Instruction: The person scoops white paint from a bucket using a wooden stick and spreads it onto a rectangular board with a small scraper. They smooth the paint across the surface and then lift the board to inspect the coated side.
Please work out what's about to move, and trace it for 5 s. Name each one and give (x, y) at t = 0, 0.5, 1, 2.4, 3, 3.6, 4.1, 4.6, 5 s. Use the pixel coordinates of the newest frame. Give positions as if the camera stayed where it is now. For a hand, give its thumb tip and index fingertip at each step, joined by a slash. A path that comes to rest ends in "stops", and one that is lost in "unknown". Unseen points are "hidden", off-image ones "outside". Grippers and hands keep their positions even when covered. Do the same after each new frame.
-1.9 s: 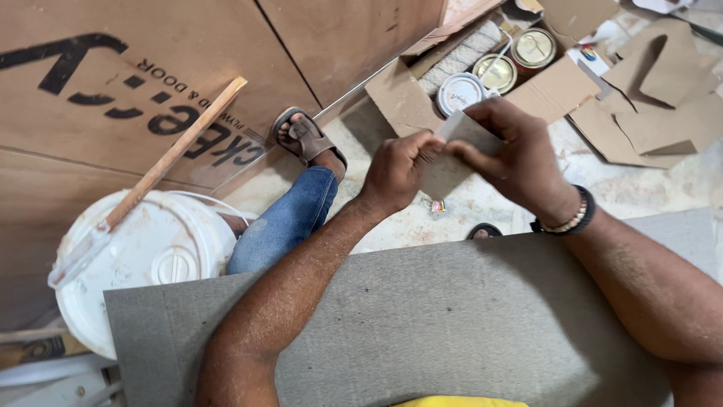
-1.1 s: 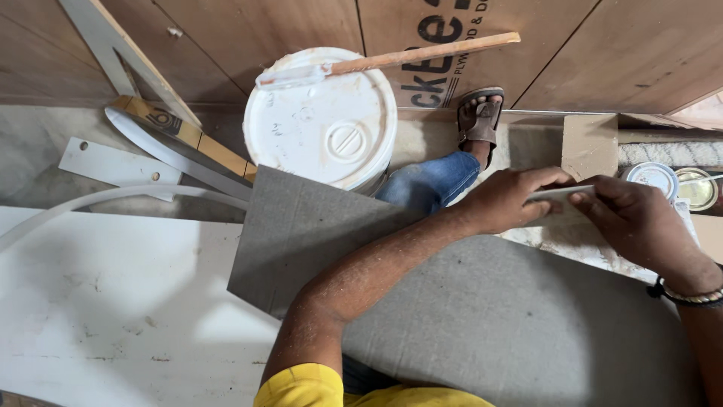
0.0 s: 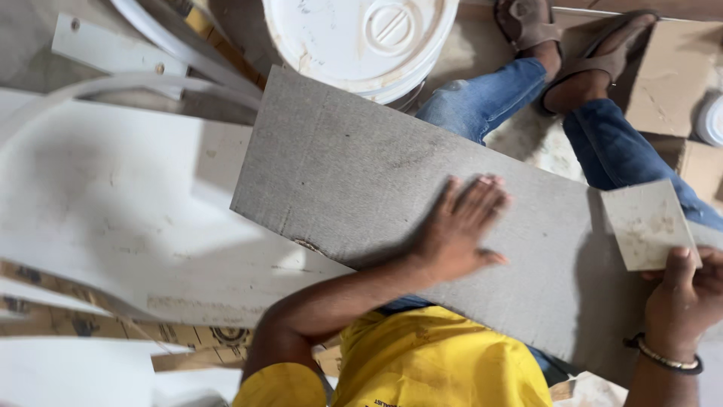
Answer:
small flat rectangular scraper: (650, 224) (692, 190) outside (245, 228) (199, 229) stops
long gray rectangular board: (480, 226) (485, 243) (477, 228) (490, 239) stops
round white bucket lid: (356, 23) (356, 23) (356, 23) (356, 23) (392, 28) (171, 12) (194, 162) (201, 123) (206, 126)
long wooden stick: outside outside outside outside (467, 2) (710, 20) (499, 28) (473, 61) (501, 57)
left hand: (499, 261)/(498, 195) (408, 219)/(383, 161) (410, 189)/(384, 139) (243, 229)/(239, 229) (426, 132)/(416, 108) (132, 72)/(159, 72) (209, 235)/(219, 231) (200, 214)/(224, 211) (204, 211)/(225, 211)
right hand: (679, 263)/(675, 265) (687, 243)/(681, 233) outside outside (584, 38)/(593, 50) outside (494, 42)/(493, 26) (549, 112)/(546, 97) (549, 97)/(530, 118)

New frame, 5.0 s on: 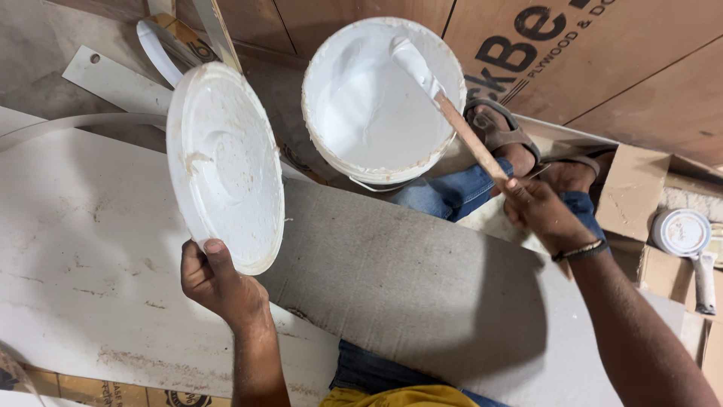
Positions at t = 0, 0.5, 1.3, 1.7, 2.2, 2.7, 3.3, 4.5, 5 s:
round white bucket lid: (226, 167) (234, 163) (294, 168) (290, 161) (250, 148) (242, 156) (250, 136) (255, 146) (268, 145)
long wooden stick: (474, 147) (500, 187) (517, 353) (522, 379) (528, 252) (424, 131) (447, 143) (456, 139) (484, 167)
left hand: (212, 246)/(224, 249) (225, 246)/(236, 251) (264, 245)/(264, 237) (245, 229)/(245, 215) (240, 231)/(248, 238) (246, 242)/(245, 236) (242, 227)/(246, 224) (244, 219)/(248, 219) (253, 215)/(256, 213)
right hand: (510, 182)/(494, 197) (558, 255)/(526, 269) outside outside (604, 336)/(608, 327) (434, 139)/(441, 135) (508, 189)/(506, 178) (507, 179)/(507, 175) (537, 221)/(516, 237)

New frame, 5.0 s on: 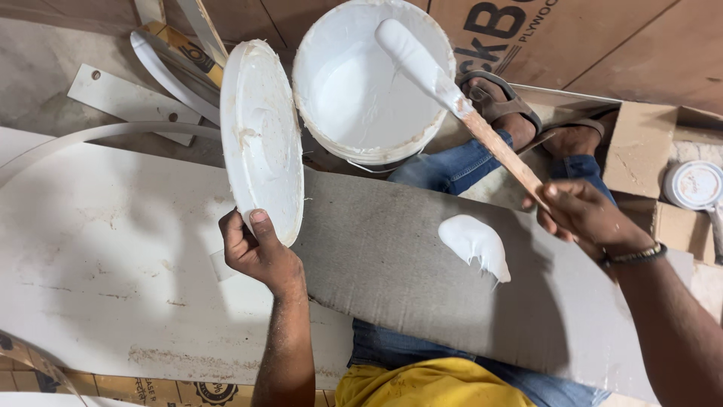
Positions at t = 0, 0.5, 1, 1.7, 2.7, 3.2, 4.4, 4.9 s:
long gray rectangular board: (469, 277) (469, 277) (469, 277) (469, 277) (469, 277) (469, 277) (445, 237) (447, 237)
round white bucket lid: (262, 144) (272, 139) (271, 140) (273, 137) (255, 127) (358, 65) (351, 64) (351, 64)
long wooden stick: (488, 138) (586, 315) (574, 363) (569, 357) (637, 318) (502, 85) (444, 22) (444, 22)
left hand: (257, 214)/(261, 210) (260, 216)/(264, 213) (248, 225)/(256, 231) (247, 218)/(256, 213) (279, 201)/(265, 181) (388, 146)/(385, 124) (417, 167)/(402, 153) (418, 168)/(405, 160)
right hand: (547, 187)/(527, 206) outside/(621, 397) outside outside (703, 391)/(677, 406) (555, 137)/(534, 166) (428, 134)/(412, 125) (398, 142)/(403, 140)

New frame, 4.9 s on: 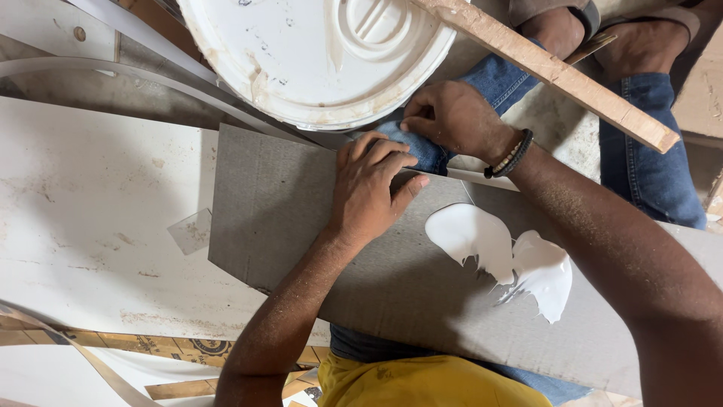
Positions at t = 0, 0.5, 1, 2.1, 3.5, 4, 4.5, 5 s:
small flat rectangular scraper: (191, 232) (191, 232) (191, 232) (191, 232) (434, 277) (658, 366) outside (542, 277)
long gray rectangular board: (458, 266) (458, 262) (458, 263) (457, 260) (476, 276) (476, 276) (476, 276) (495, 280)
left hand: (427, 181)/(410, 163) (424, 183)/(410, 159) (425, 183)/(410, 160) (429, 198)/(420, 162) (416, 302)/(420, 301) outside outside (579, 218)/(557, 214)
right hand: (402, 127)/(409, 119) (432, 98)/(431, 109) (410, 128)/(428, 132) (438, 138)/(442, 133) (511, 385)/(503, 327) outside outside (593, 337)/(578, 330)

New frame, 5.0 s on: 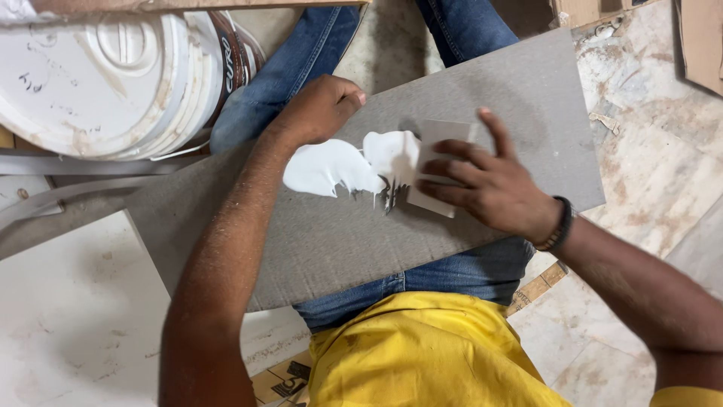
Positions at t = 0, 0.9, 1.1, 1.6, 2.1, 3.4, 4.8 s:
small flat rectangular scraper: (441, 166) (388, 160) (462, 144) (456, 132) (620, 161) (555, 160) (619, 197)
left hand: (365, 97)/(362, 105) (375, 97)/(377, 94) (371, 100)/(375, 98) (406, 86)/(404, 92) (414, 82)/(412, 83) (482, 317)/(482, 303) (479, 271)/(496, 235)
right hand: (444, 184)/(420, 185) (408, 189)/(384, 191) (484, 166)/(454, 166) (466, 163)/(449, 163) (608, 193)/(581, 174) (554, 194)/(535, 162) (631, 215)/(601, 196)

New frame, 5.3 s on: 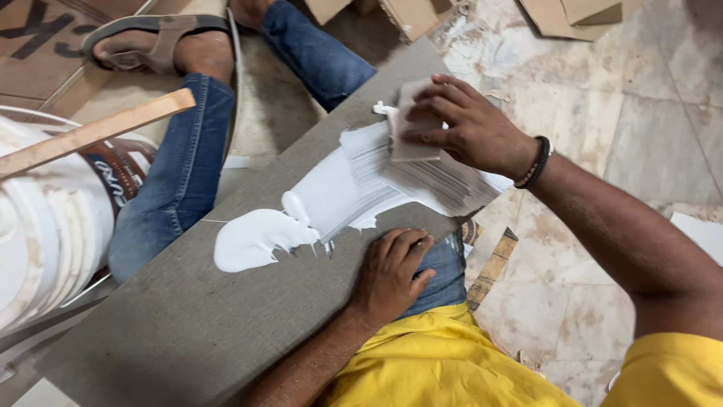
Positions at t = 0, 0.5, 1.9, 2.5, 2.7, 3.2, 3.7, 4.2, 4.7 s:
small flat rectangular scraper: (416, 120) (456, 137) (422, 110) (432, 103) (449, 74) (394, 118) (355, 158) (359, 146) (373, 115)
right hand: (429, 144)/(398, 139) (466, 135)/(454, 120) (432, 111)/(441, 112) (447, 105)/(460, 114) (455, 72)/(465, 76) (403, 101)/(400, 90) (371, 158)/(366, 144) (375, 146)/(376, 132) (388, 116)/(396, 106)

